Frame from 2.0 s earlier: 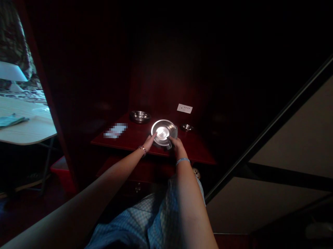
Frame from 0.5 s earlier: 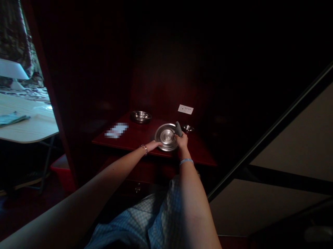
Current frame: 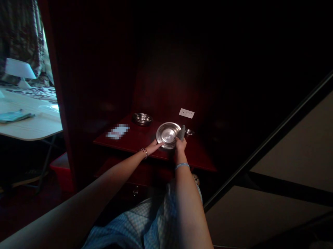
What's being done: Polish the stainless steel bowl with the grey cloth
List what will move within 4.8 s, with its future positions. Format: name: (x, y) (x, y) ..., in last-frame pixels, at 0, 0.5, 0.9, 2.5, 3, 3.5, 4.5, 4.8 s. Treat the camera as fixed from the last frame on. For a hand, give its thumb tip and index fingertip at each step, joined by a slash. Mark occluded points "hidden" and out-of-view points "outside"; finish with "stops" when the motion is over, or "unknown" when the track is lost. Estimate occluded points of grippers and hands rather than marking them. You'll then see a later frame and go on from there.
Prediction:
grey cloth: (179, 134) (179, 134) (179, 134) (186, 135) (169, 135) (166, 140) stops
left hand: (165, 143)/(165, 138) (162, 143)/(163, 142) (162, 145)/(163, 144) (158, 135)/(160, 135) (157, 134)/(159, 134) (158, 134)/(158, 134) (158, 134)/(161, 136) (159, 134)/(162, 137)

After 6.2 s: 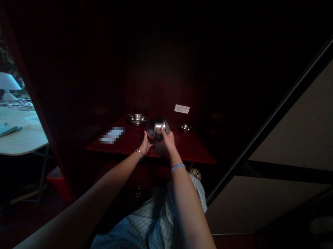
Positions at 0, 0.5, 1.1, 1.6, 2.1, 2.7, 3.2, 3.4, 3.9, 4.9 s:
stainless steel bowl: (157, 129) (157, 138) (156, 139) (157, 144) (154, 139) (154, 140) (157, 138) stops
grey cloth: (162, 141) (161, 136) (159, 130) (161, 133) (157, 134) (153, 133) (154, 139) (156, 139) (171, 131) (157, 134)
left hand: (146, 131)/(155, 130) (146, 133)/(148, 135) (146, 135)/(149, 134) (150, 133)/(152, 135) (140, 135)/(146, 132) (145, 136)/(148, 133) stops

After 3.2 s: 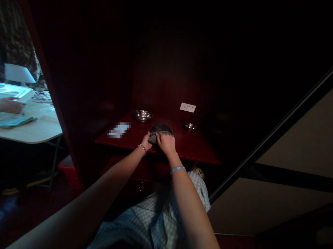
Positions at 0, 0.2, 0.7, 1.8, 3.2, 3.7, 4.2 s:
stainless steel bowl: (162, 135) (162, 135) (163, 135) (162, 136) (168, 130) (165, 132) (165, 132)
grey cloth: (159, 136) (161, 136) (177, 129) (163, 131) (170, 146) (186, 133) (164, 136)
left hand: (151, 131)/(154, 130) (151, 131)/(155, 130) (151, 130)/(157, 128) (150, 131)/(156, 130) (163, 136)/(164, 136) (159, 134)/(161, 135) (157, 130)/(163, 131)
right hand: (155, 134)/(156, 137) (162, 130)/(162, 136) (186, 127)/(179, 131) (153, 143)/(152, 130) (173, 133)/(173, 129) (188, 131)/(186, 125) (157, 142)/(157, 136)

